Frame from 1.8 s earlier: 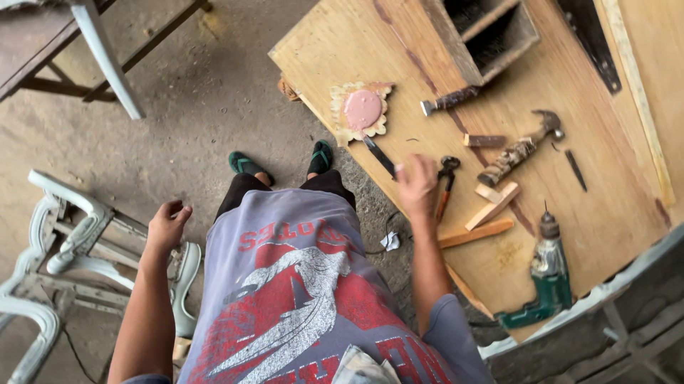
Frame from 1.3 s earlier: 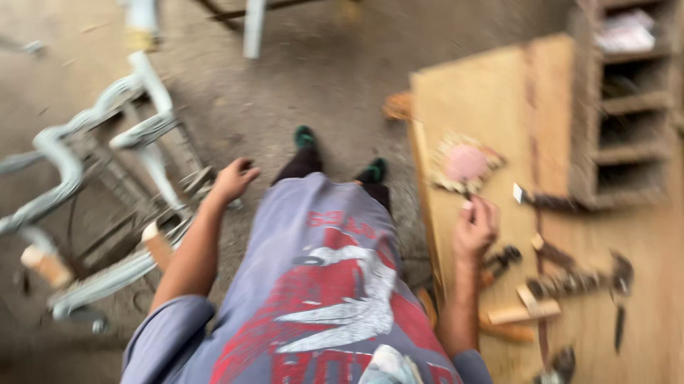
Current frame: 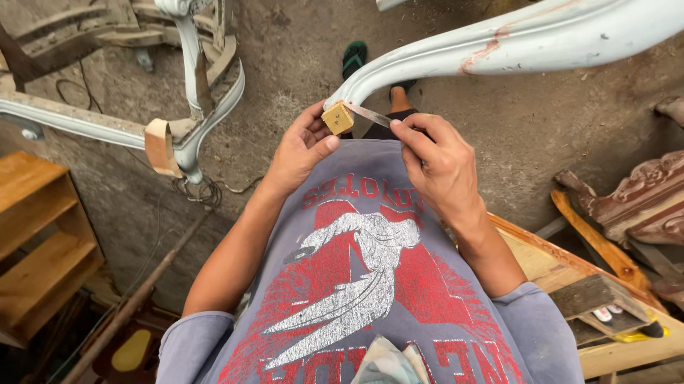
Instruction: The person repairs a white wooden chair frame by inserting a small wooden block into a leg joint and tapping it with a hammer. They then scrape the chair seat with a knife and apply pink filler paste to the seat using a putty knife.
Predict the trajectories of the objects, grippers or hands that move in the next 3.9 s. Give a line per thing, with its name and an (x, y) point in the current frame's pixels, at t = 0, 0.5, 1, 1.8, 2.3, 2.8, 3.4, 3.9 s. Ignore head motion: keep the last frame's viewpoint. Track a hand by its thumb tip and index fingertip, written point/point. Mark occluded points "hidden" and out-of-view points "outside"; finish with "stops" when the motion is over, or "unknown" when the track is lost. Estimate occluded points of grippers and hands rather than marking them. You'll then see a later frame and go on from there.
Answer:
dark-handled putty knife: (383, 119) (387, 123) (380, 121) (385, 125) (388, 126) (388, 142) (354, 143) (344, 143)
left hand: (335, 137)/(330, 98) (338, 137)/(330, 96) (338, 138)/(330, 96) (339, 136)/(328, 94) (324, 134)/(321, 95) (305, 95)/(320, 73) (319, 102)/(340, 89) (317, 105)/(338, 94)
right hand: (404, 141)/(395, 121) (413, 145)/(402, 125) (400, 147)/(387, 123) (410, 149)/(393, 128) (416, 143)/(405, 127) (403, 157)/(403, 146) (351, 163)/(357, 157) (338, 158)/(349, 154)

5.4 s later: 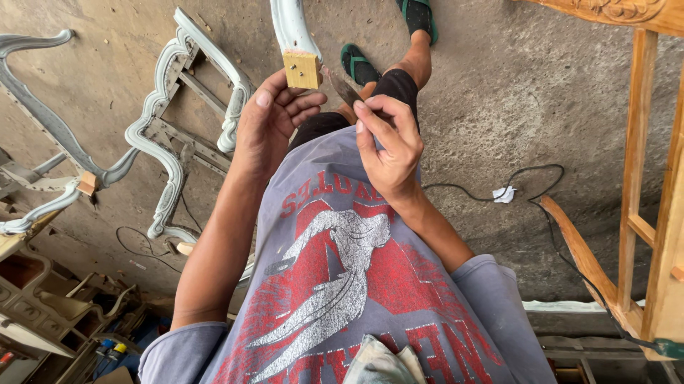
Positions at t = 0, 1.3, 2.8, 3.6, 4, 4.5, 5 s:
dark-handled putty knife: (349, 96) (420, 111) (218, 51) (236, 29) (235, 15) outside outside
left hand: (265, 93)/(300, 66) (277, 97)/(294, 76) (301, 103)/(281, 69) (299, 100)/(282, 68) (305, 103)/(288, 71) (293, 101)/(281, 68) (279, 112)/(269, 86)
right hand: (362, 120)/(360, 104) (422, 124)/(428, 108) (198, 18)/(212, 57) outside/(216, 23) outside/(212, 10) outside outside

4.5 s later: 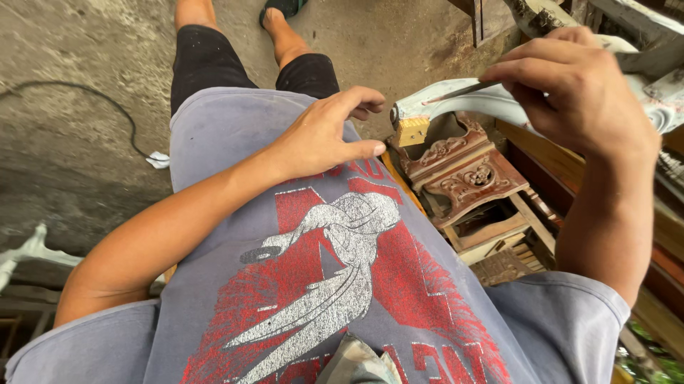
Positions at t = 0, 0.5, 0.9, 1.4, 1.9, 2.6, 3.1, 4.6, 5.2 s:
dark-handled putty knife: (472, 89) (481, 130) (462, 134) (447, 147) (388, 195) (459, 149) (411, 166) (395, 69) (388, 74)
left hand: (380, 150)/(380, 100) (356, 127)/(355, 78) (355, 123)/(354, 71) (357, 106)/(360, 66) (445, 57)/(437, 36) outside (495, 95)/(471, 80) (491, 76)/(468, 56) (489, 78)/(467, 55)
right hand: (503, 87)/(490, 76) (496, 143)/(500, 126) (472, 145)/(479, 130) (451, 162)/(453, 149) (386, 201)/(391, 193) (457, 160)/(471, 152) (408, 171)/(408, 170) (385, 45)/(385, 64) (371, 47)/(374, 74)

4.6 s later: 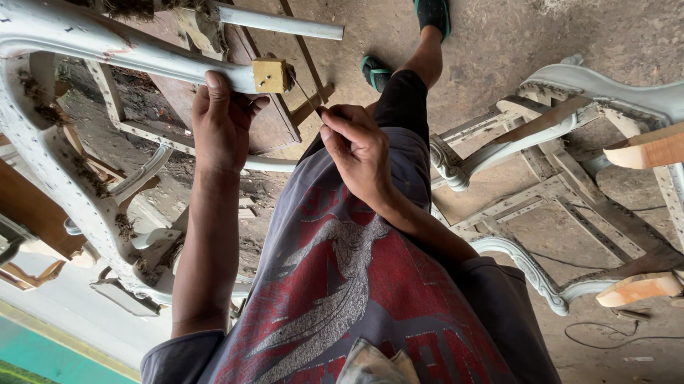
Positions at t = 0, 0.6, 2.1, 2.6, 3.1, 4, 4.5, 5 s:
dark-handled putty knife: (310, 101) (316, 97) (318, 106) (306, 110) (310, 113) outside outside outside
left hand: (207, 75)/(233, 70) (208, 76)/(234, 70) (207, 77)/(233, 72) (209, 78)/(236, 74) (209, 79)/(235, 75) (198, 69)/(240, 65) (224, 50)/(252, 77) (238, 31)/(263, 70)
right hand: (323, 129)/(321, 113) (333, 125)/(330, 109) (329, 133)/(327, 118) (317, 141)/(313, 122) (327, 137)/(325, 122) outside outside outside

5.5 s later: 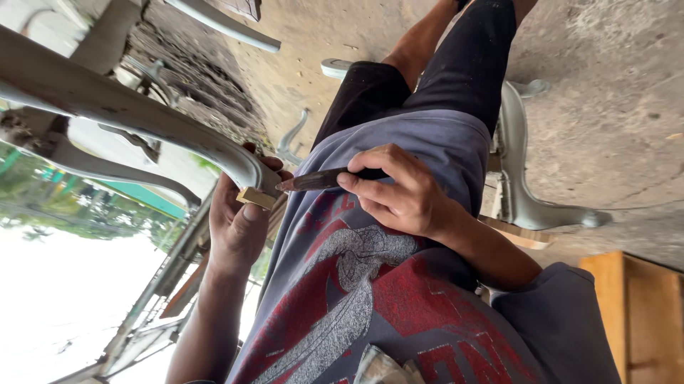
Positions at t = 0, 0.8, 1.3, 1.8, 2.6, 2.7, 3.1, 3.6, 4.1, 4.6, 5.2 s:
dark-handled putty knife: (324, 179) (315, 188) (333, 180) (291, 220) (301, 186) (296, 187) (295, 179) (246, 234) (250, 233) (273, 225) (337, 182)
left hand: (249, 210)/(254, 151) (252, 212)/(255, 156) (233, 225)/(258, 163) (252, 220)/(259, 174) (263, 211)/(267, 164) (260, 213)/(264, 166) (260, 213)/(263, 165) (265, 208)/(268, 160) (260, 211)/(265, 163) (265, 208)/(267, 160) (243, 219)/(258, 162)
right hand: (356, 188)/(342, 176) (344, 199)/(332, 191) (365, 186)/(355, 184) (323, 218)/(283, 229) (342, 190)/(288, 202) (336, 191)/(285, 200) (298, 182)/(288, 172) (255, 234)/(228, 239) (261, 239)/(242, 242) (282, 226)/(262, 225) (355, 196)/(348, 185)

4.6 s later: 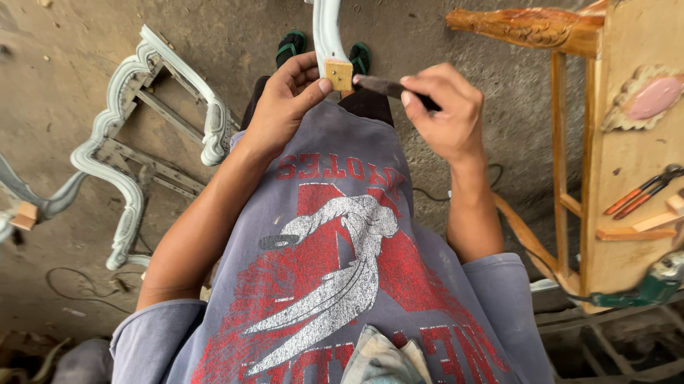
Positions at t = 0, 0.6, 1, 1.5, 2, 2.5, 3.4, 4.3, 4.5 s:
dark-handled putty knife: (393, 90) (370, 104) (344, 103) (336, 99) (341, 101) (343, 97) (342, 96) (329, 106) (337, 107)
left hand: (326, 83)/(325, 55) (329, 75)/(319, 50) (335, 70)/(313, 51) (334, 72)/(314, 50) (336, 72)/(315, 51) (338, 73)/(317, 52) (334, 72)/(320, 50) stops
right hand: (406, 92)/(408, 82) (375, 118)/(377, 109) (349, 115)/(355, 110) (335, 112)/(342, 109) (339, 119)/(354, 110) (340, 115)/(356, 105) (339, 116)/(356, 107) (325, 122)/(337, 115) (338, 123)/(346, 114)

